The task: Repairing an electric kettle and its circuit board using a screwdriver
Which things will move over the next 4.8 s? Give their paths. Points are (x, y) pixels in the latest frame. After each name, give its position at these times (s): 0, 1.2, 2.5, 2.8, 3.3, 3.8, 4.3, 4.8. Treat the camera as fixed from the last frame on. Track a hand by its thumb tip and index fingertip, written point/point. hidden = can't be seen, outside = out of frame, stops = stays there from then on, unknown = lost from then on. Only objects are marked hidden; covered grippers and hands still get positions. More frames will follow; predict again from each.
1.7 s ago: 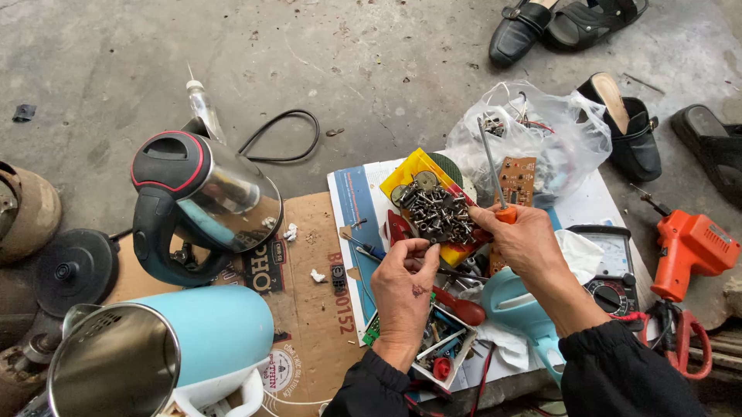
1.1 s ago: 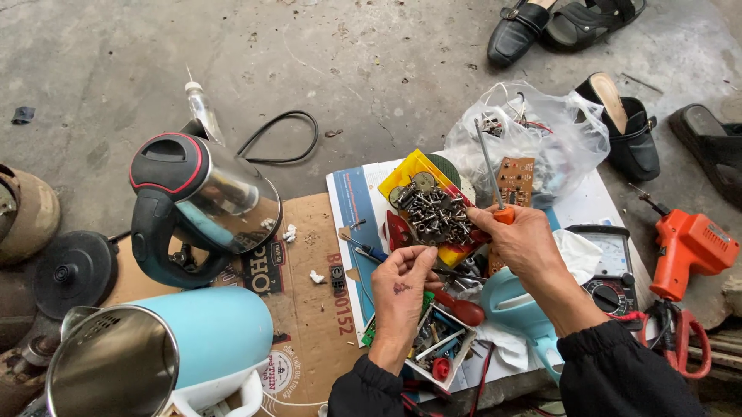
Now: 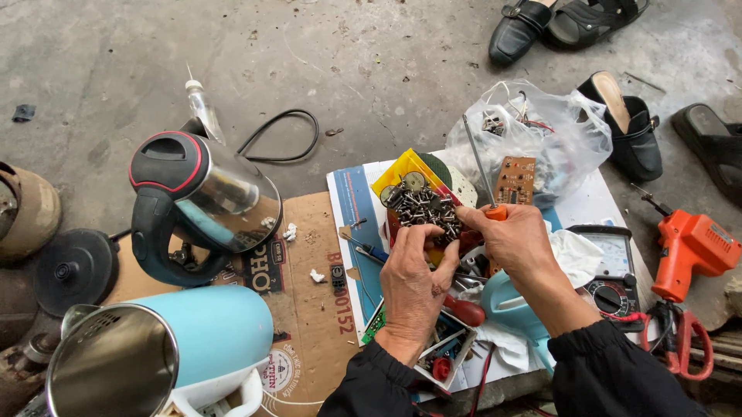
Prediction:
orange-handled screwdriver: (494, 205) (488, 198) (480, 204) stops
yellow tool tin with screws stuck on it: (424, 207) (419, 198) (410, 198) (407, 201) (407, 201) (407, 201) (416, 206) (419, 206)
left hand: (456, 241)/(439, 235) (423, 219)/(419, 217) (431, 228)/(423, 214) (430, 234)/(420, 227) (408, 235)/(406, 222) (429, 225)/(417, 226) (402, 217)/(405, 224) (385, 226)/(388, 228)
right hand: (457, 213)/(466, 226) (457, 208)/(466, 222) (445, 212)/(455, 226) (445, 217)/(453, 229) (443, 220)/(453, 231) (443, 220)/(452, 233) (449, 218)/(458, 229) (449, 215)/(453, 233)

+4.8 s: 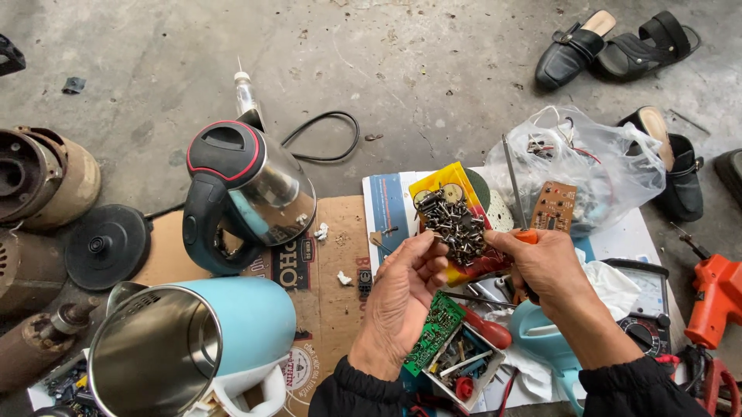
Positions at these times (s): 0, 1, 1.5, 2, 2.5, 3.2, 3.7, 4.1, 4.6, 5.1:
orange-handled screwdriver: (524, 228) (538, 223) (538, 225) (535, 225) (529, 228) stops
left hand: (429, 237)/(430, 238) (453, 257)/(452, 231) (459, 260)/(455, 231) (472, 257)/(473, 252) (479, 259)/(483, 234) (468, 258)/(474, 247) (467, 255)/(479, 235) (478, 261)/(482, 238) (474, 253)/(484, 243) (462, 239)/(469, 228)
right hand: (488, 233)/(490, 251) (501, 227)/(511, 247) (501, 228)/(514, 253) (498, 231)/(506, 253) (494, 232)/(500, 251) (491, 234)/(504, 255) (493, 232)/(496, 250) (492, 233)/(495, 250) (491, 232)/(492, 249) (493, 235)/(501, 247)

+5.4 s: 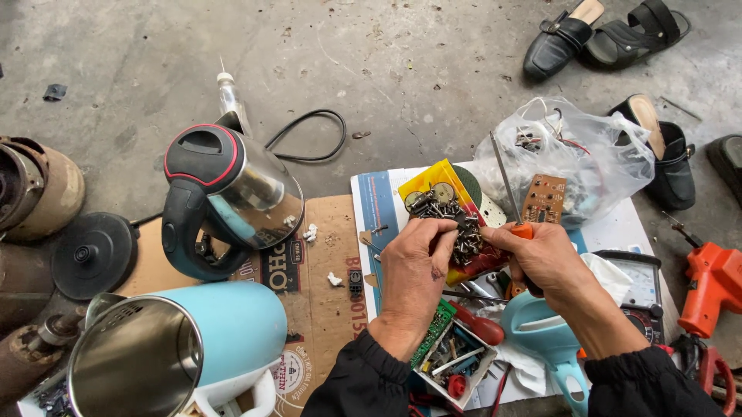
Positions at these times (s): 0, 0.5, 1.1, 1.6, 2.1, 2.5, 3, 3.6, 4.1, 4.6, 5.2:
orange-handled screwdriver: (519, 222) (518, 224) (516, 224) (514, 225) (512, 225) (516, 223) (502, 224) (474, 249) (459, 251) outside outside
yellow tool tin with screws stuck on it: (448, 214) (446, 210) (444, 209) (443, 211) (442, 210) (444, 208) (444, 217) (431, 219) (427, 227) stops
left hand: (455, 230)/(459, 226) (462, 228)/(466, 221) (459, 223)/(462, 224) (458, 234)/(461, 231) (458, 231)/(457, 231) (467, 224)/(464, 228) (442, 231)/(442, 235) (421, 242)/(429, 238) (413, 286)/(417, 283) outside outside
right hand: (484, 231)/(492, 243) (482, 231)/(491, 243) (480, 233)/(489, 242) (477, 230)/(485, 242) (477, 231)/(483, 243) (481, 232)/(489, 245) (470, 233)/(475, 246) (450, 251)/(482, 281) (437, 263)/(433, 267) outside outside

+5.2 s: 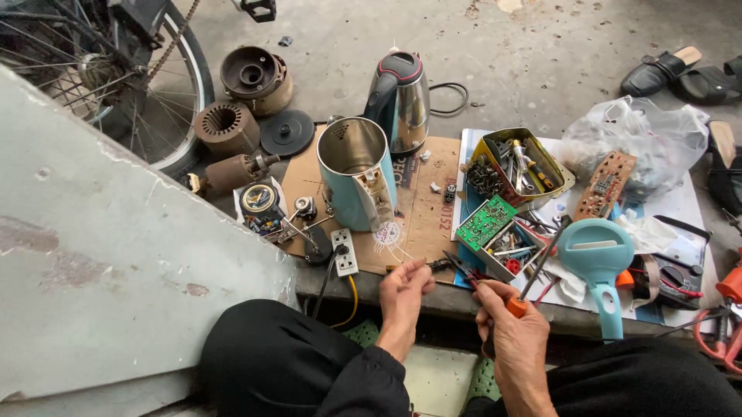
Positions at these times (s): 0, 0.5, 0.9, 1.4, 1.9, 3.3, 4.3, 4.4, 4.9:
orange-handled screwdriver: (521, 299) (515, 271) (522, 273) (532, 277) (485, 244) (440, 248) (442, 251) (442, 252) (453, 255)
small black kettle switch with wires: (439, 265) (439, 265) (442, 259) (441, 257) (388, 218) (397, 246) (404, 255) (405, 256) (417, 256)
left hand: (427, 268)/(426, 263) (422, 242)/(427, 229) (448, 268)/(434, 260) (436, 269)/(433, 262) (390, 219)/(389, 218) (396, 248)/(392, 251) (406, 259)/(405, 252) (408, 260)/(407, 254) (425, 260)/(422, 249)
right hand: (482, 284)/(480, 286) (485, 261)/(481, 266) (494, 263)/(486, 261) (498, 268)/(496, 265) (447, 244)/(446, 241) (411, 247)/(414, 249) (415, 252)/(421, 256) (417, 251)/(422, 258) (428, 252)/(431, 258)

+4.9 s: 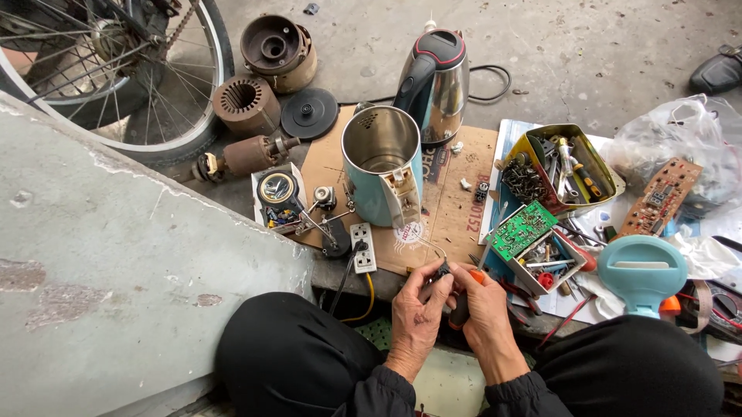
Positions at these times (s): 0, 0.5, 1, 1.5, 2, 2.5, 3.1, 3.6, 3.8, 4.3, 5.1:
orange-handled screwdriver: (479, 270) (462, 277) (460, 275) (466, 261) (534, 174) (522, 174) (455, 239) (488, 254) (483, 263) (478, 264) (468, 266)
small black kettle switch with wires: (439, 272) (429, 275) (429, 273) (431, 264) (422, 274) (419, 272) (410, 273) (426, 260) (438, 263) stops
left hand: (449, 278)/(445, 263) (423, 290)/(430, 273) (422, 282)/(432, 273) (432, 267)/(427, 260) (419, 277)/(413, 266) (410, 275)/(411, 272) (396, 274)/(397, 269) (415, 259)/(415, 262) (426, 261)/(427, 259) (430, 263)/(437, 255) (440, 270)/(429, 250)
right hand: (451, 264)/(454, 270) (440, 273)/(442, 281) (441, 275)/(443, 279) (442, 259)/(446, 276) (531, 176)/(534, 190) (515, 177)/(520, 180) (448, 240)/(454, 237) (461, 240)/(457, 248) (453, 254)/(455, 255) (450, 255)/(452, 259) (446, 260)/(448, 263)

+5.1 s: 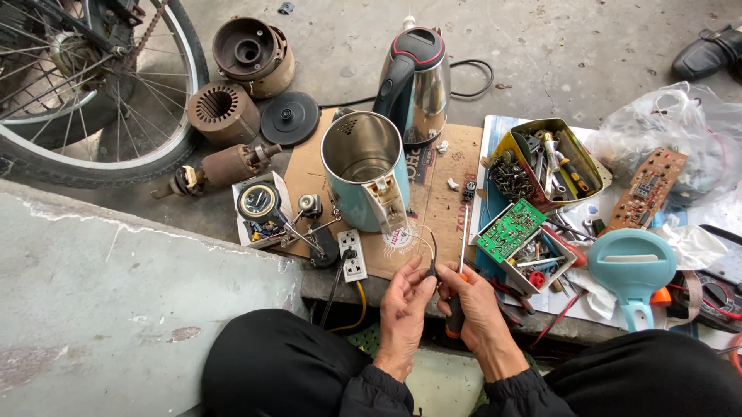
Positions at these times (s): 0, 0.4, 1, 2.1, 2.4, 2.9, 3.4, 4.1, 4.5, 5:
orange-handled screwdriver: (460, 272) (462, 275) (460, 282) (458, 280) (462, 277) (462, 276) (464, 267) (468, 244) (427, 220) (471, 206)
light blue lidless kettle: (366, 170) (366, 170) (366, 170) (366, 170) (366, 170) (366, 170) (366, 170) (366, 170) (369, 177) (380, 179)
left hand: (431, 280)/(420, 258) (434, 282)/(416, 257) (428, 285)/(415, 256) (429, 278)/(418, 262) (430, 279)/(423, 265) (428, 280)/(426, 265) (441, 267)/(441, 257) (428, 261)/(424, 245) (403, 225)/(397, 219) (432, 220)/(428, 204)
right hand: (438, 267)/(440, 270) (441, 269)/(440, 274) (447, 268)/(435, 275) (437, 275)/(430, 269) (440, 273)/(434, 271) (438, 271)/(437, 275) (452, 264)/(451, 266) (442, 238)/(440, 244) (409, 219)/(414, 233) (448, 208)/(448, 220)

